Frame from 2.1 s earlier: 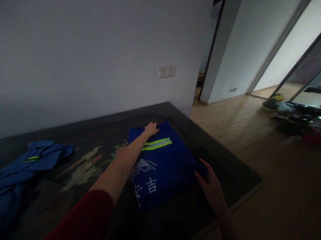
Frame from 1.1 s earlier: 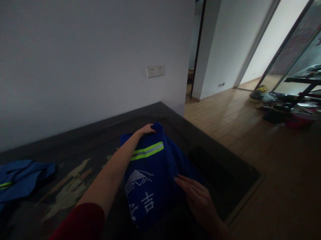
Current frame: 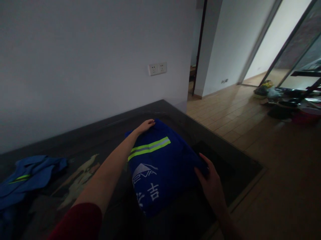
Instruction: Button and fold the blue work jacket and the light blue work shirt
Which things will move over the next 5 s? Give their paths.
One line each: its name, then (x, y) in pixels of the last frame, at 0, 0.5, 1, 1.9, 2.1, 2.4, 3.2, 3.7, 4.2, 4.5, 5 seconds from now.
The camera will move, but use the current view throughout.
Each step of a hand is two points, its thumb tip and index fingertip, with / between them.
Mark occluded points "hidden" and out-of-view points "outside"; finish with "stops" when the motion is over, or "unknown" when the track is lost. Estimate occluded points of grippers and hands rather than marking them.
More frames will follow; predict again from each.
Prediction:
dark blue work jacket: (160, 164) (159, 164) (159, 165) (161, 162) (162, 164) (162, 161) (162, 161) (162, 161) (160, 163) (151, 177) (143, 182)
left hand: (156, 123)/(156, 125) (157, 126)/(156, 127) (158, 126)/(158, 127) (153, 134)/(154, 130) (148, 165)/(151, 155) (150, 208)/(159, 190) (148, 213)/(160, 198) (139, 215)/(150, 192) (130, 215)/(151, 194) (104, 231)/(131, 207) (122, 205)/(130, 188)
right hand: (197, 168)/(199, 155) (199, 166)/(195, 158) (200, 167)/(197, 159) (203, 169)/(203, 160) (204, 169)/(202, 159) (168, 159)/(166, 150) (167, 153)/(166, 144) (192, 147)/(190, 144) (189, 173)/(185, 166) (186, 183)/(185, 180) (162, 195)/(159, 179)

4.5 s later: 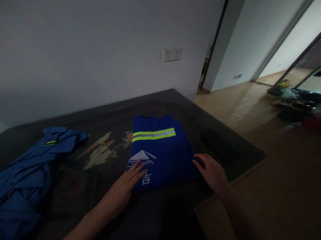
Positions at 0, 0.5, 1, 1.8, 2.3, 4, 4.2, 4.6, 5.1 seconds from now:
dark blue work jacket: (162, 153) (157, 156) (157, 156) (157, 156) (157, 156) (157, 156) (157, 156) (156, 157) (162, 151)
left hand: (126, 186)/(148, 171) (141, 169)/(146, 157) (149, 165)/(150, 150) (145, 131)/(143, 125) (140, 131)/(136, 123) (131, 182)/(136, 167) (125, 160)/(126, 149) (133, 150)/(135, 145) (141, 146)/(139, 136)
right hand: (195, 159)/(193, 158) (174, 165)/(172, 153) (173, 169)/(170, 153) (172, 168)/(170, 155) (141, 123)/(138, 118) (184, 152)/(181, 141) (195, 146)/(193, 139) (182, 155)/(179, 141) (184, 141)/(175, 125)

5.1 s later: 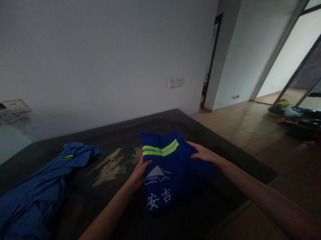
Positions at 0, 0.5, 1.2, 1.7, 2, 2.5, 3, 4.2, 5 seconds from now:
dark blue work jacket: (172, 167) (182, 139) (187, 136) stops
left hand: (153, 160)/(150, 152) (169, 137)/(165, 132) (173, 135)/(169, 128) (188, 141)/(188, 137) (195, 147)/(195, 140) (195, 146)/(195, 139) (197, 148)/(195, 137) (194, 144)/(192, 138) (195, 144)/(192, 138)
right hand: (192, 156)/(182, 141) (198, 130)/(190, 122) (203, 132)/(198, 125) (195, 127)/(194, 124) (195, 135)/(192, 130) (183, 129)/(181, 125) (158, 130)/(157, 124) (179, 122)/(181, 119) (204, 124)/(205, 125)

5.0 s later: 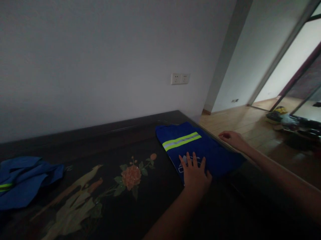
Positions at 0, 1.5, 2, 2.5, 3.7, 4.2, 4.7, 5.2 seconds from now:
light blue work shirt: (15, 185) (15, 185) (15, 185) outside outside outside outside outside
left hand: (211, 170)/(205, 158) (216, 176)/(195, 151) (156, 210)/(162, 185) unknown

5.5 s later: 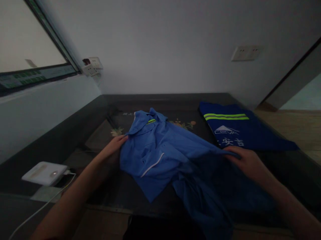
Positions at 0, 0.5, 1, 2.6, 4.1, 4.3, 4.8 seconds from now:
light blue work shirt: (180, 160) (187, 149) (187, 151) (145, 179) (127, 166) (144, 167) (163, 160)
left hand: (130, 136)/(130, 140) (88, 94)/(91, 97) (96, 103)/(97, 105) (93, 128)/(92, 122) (99, 80)/(112, 90) (170, 128)/(169, 111) (138, 131)/(145, 123)
right hand: (224, 153)/(219, 153) (267, 109)/(261, 113) (257, 114)/(253, 120) (191, 139)/(189, 140) (159, 106)/(155, 106) (164, 132)/(168, 115) (213, 158)/(209, 154)

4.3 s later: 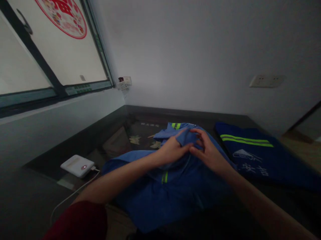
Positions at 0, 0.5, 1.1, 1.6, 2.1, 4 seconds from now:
light blue work shirt: (171, 175) (178, 175) (181, 178) (190, 160) hidden (203, 98)
left hand: (192, 144)/(191, 129) (158, 142)/(164, 135) (171, 147)/(174, 143) (166, 103)/(168, 104) unknown
right hand: (188, 147)/(190, 132) (232, 181)/(227, 177) (228, 220)/(237, 205) (283, 150)/(281, 152) unknown

